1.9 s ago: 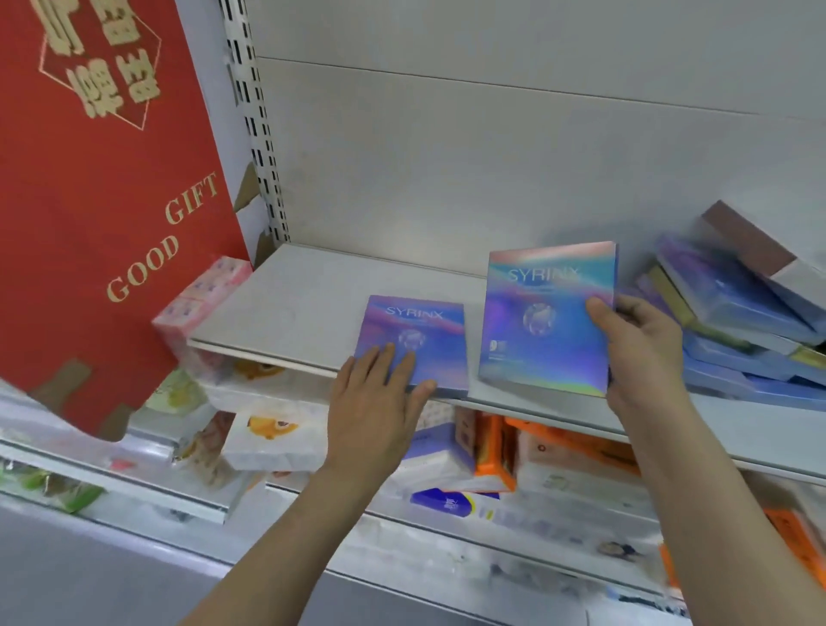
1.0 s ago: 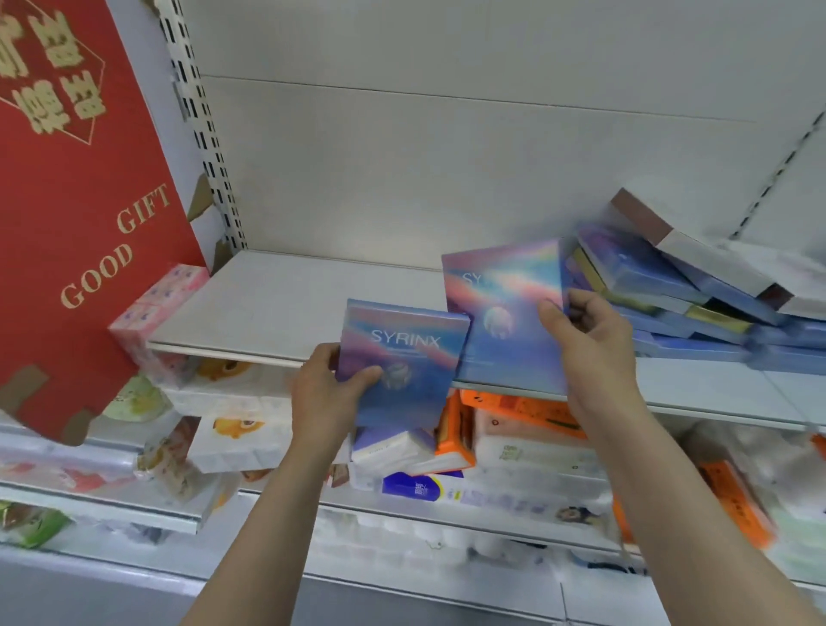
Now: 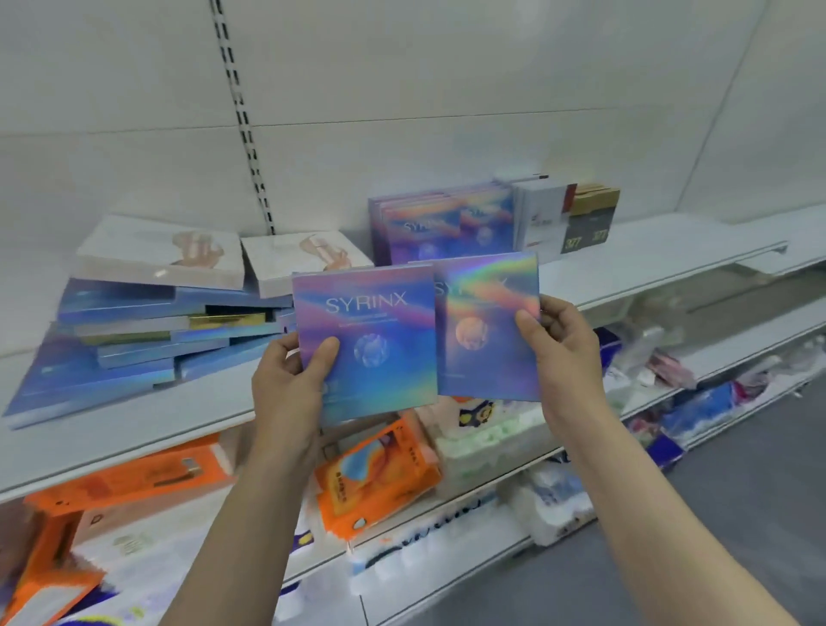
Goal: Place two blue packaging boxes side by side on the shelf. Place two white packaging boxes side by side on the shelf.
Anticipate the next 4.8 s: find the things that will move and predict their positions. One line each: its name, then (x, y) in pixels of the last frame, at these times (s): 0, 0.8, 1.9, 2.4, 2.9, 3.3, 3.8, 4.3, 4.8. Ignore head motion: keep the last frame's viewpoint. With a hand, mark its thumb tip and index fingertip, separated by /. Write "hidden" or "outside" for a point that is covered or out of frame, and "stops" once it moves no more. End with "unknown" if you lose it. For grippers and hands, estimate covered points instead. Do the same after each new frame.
blue holographic SYRINX box: (368, 343) (445, 255) (433, 252) (433, 254) (425, 254) (425, 254) (436, 252) stops
blue holographic SYRINX box: (485, 328) (501, 238) (492, 230) (487, 234) (483, 235) (481, 236) (488, 236) stops
left hand: (333, 339)/(321, 335) (425, 252)/(409, 252) (413, 251)/(397, 249) (444, 260)/(383, 249) (437, 263)/(393, 253) (438, 264)/(389, 254) (401, 207)/(351, 175) (281, 277)/(270, 278) (268, 283)/(261, 268)
right hand: (522, 312)/(528, 302) (522, 227)/(523, 219) (479, 225)/(491, 193) (469, 231)/(474, 192) (469, 234)/(475, 192) (470, 234)/(475, 193) (427, 184)/(420, 167) (324, 260)/(331, 251) (327, 241)/(334, 243)

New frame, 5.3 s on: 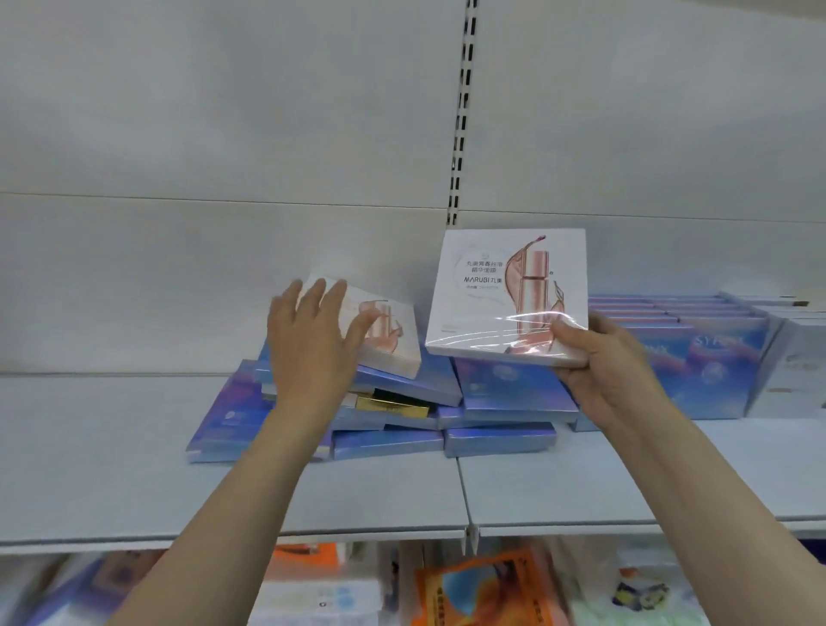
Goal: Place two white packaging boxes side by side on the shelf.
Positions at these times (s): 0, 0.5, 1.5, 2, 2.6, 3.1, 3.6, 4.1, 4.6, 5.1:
white box with rose-gold bottle picture: (508, 296) (480, 302) outside outside outside outside outside stops
white box with rose-gold bottle picture: (368, 327) (359, 325) (749, 337) outside outside outside outside outside outside outside
left hand: (368, 306)/(337, 281) (353, 322)/(292, 312) (748, 377)/(708, 347) outside outside outside outside outside outside outside
right hand: (550, 326)/(549, 309) (526, 318)/(517, 310) outside outside outside outside outside outside outside outside

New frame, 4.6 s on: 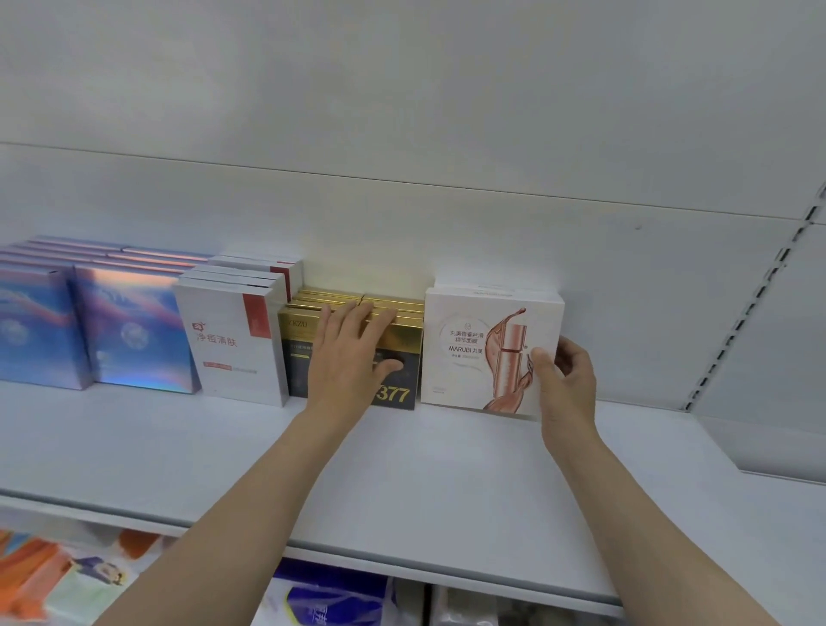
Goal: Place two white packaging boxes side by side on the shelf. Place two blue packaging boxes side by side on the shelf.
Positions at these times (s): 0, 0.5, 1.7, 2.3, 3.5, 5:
blue holographic SYRINX box: outside outside outside outside outside (36, 337)
left hand: (397, 361)/(388, 312) (398, 359)/(385, 312) outside outside outside outside
right hand: (535, 351)/(549, 337) (509, 358)/(538, 337) outside outside outside (22, 338)/(64, 326)

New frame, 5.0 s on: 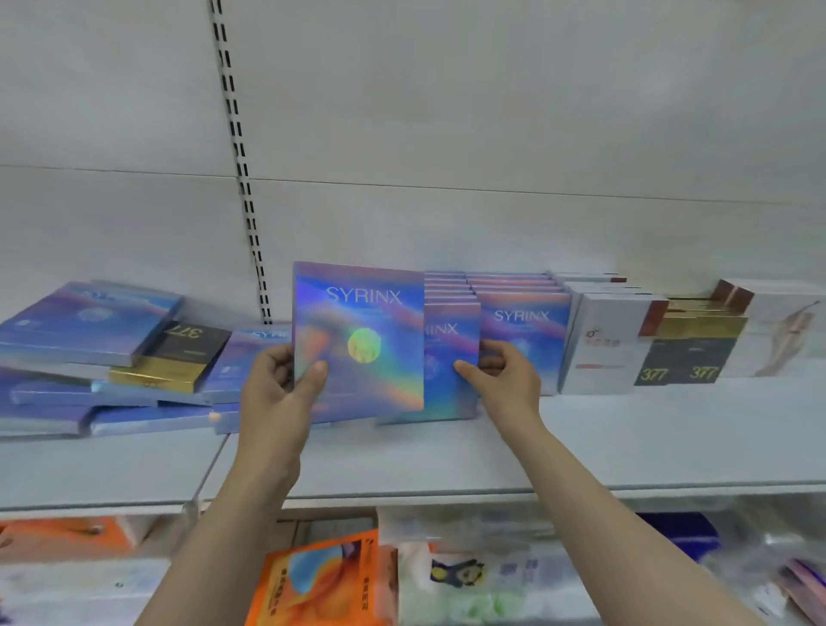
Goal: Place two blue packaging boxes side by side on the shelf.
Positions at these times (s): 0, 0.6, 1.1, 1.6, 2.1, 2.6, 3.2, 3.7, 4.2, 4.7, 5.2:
blue holographic SYRINX box: (360, 342) (506, 368) (535, 361) (527, 352) (524, 349) stops
blue holographic SYRINX box: (245, 361) (245, 361) (245, 361) (245, 361) (245, 361) (245, 361) (289, 363) (292, 349) (227, 315) (228, 319) (347, 309)
blue holographic SYRINX box: (90, 321) (90, 321) (90, 321) (90, 321) (90, 321) (90, 321) (90, 321) (90, 321) (91, 321) (71, 307) (166, 260)
left hand: (324, 363)/(308, 349) (465, 381)/(455, 360) (445, 376)/(431, 302) (443, 370)/(425, 295) (440, 371)/(426, 298) (392, 341)/(363, 287) (241, 412)/(238, 381) (192, 415)/(215, 369) (64, 329)/(56, 324) (51, 328)/outside (113, 293)/(102, 279)
right hand: (455, 362)/(475, 348) (529, 313)/(517, 304) (552, 313)/(544, 305) (532, 312)/(522, 294) (509, 341)/(508, 279) (455, 303)/(467, 254) (280, 362)/(331, 339) (285, 342)/(294, 352) (220, 310)/(225, 299) (225, 299)/(244, 289) (379, 301)/(379, 293)

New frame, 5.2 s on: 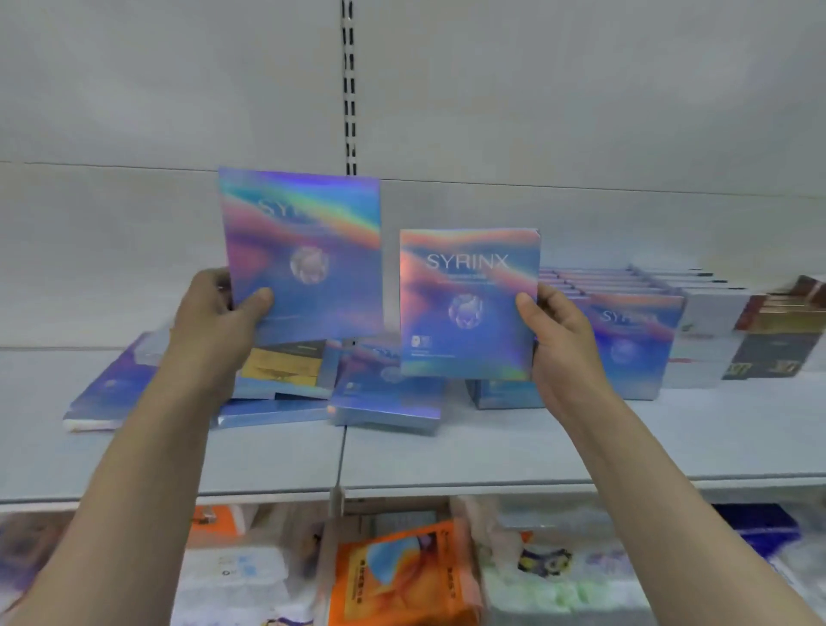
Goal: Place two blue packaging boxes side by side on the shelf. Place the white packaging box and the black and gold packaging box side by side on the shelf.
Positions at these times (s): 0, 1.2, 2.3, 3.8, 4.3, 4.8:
blue holographic SYRINX box: (467, 305) (617, 355) (619, 355) (627, 354) stops
blue holographic SYRINX box: (303, 258) (508, 344) (540, 360) stops
black and gold 377 box: (284, 361) (284, 361) (284, 361) (284, 361) (310, 337) (314, 334)
left hand: (270, 290)/(254, 276) (490, 370)/(479, 354) (551, 369)/(512, 294) (293, 385)/(277, 362) (266, 391)/(265, 356) (200, 335)/(151, 339)
right hand: (516, 297)/(508, 289) (643, 345)/(673, 327) (598, 352)/(611, 283) (331, 364)/(338, 345) (311, 336)/(317, 345) (311, 335)/(339, 301)

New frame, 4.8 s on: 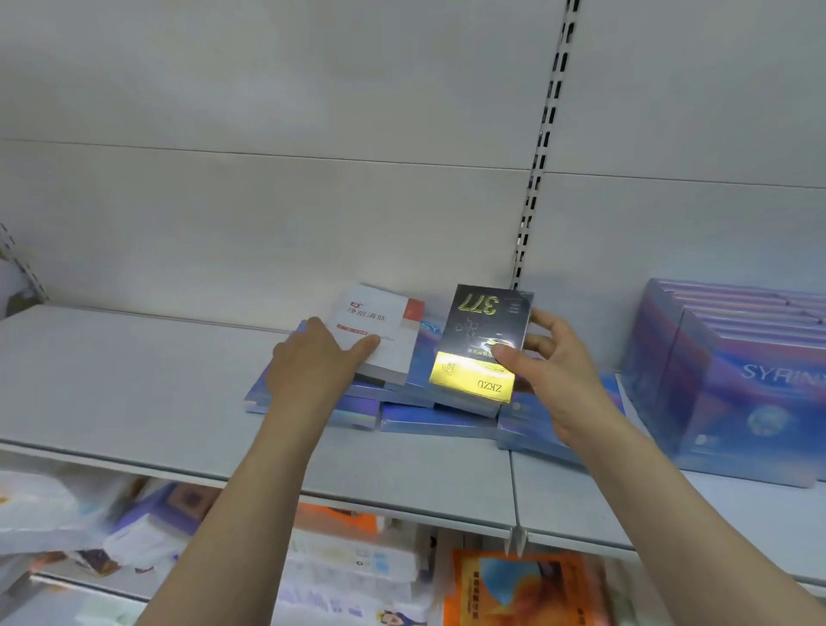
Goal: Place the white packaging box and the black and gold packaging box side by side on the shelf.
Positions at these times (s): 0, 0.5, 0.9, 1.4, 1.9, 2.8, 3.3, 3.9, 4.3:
black and gold 377 box: (481, 345) (478, 362) (665, 425) outside outside outside outside outside outside
white box with red corner: (376, 332) (366, 343) (457, 397) outside outside outside outside outside outside
left hand: (370, 334)/(321, 332) (350, 369)/(313, 374) (460, 473)/(450, 460) outside outside outside outside outside outside
right hand: (491, 349)/(518, 312) (504, 359)/(535, 336) (699, 468)/(741, 381) outside outside outside outside outside outside

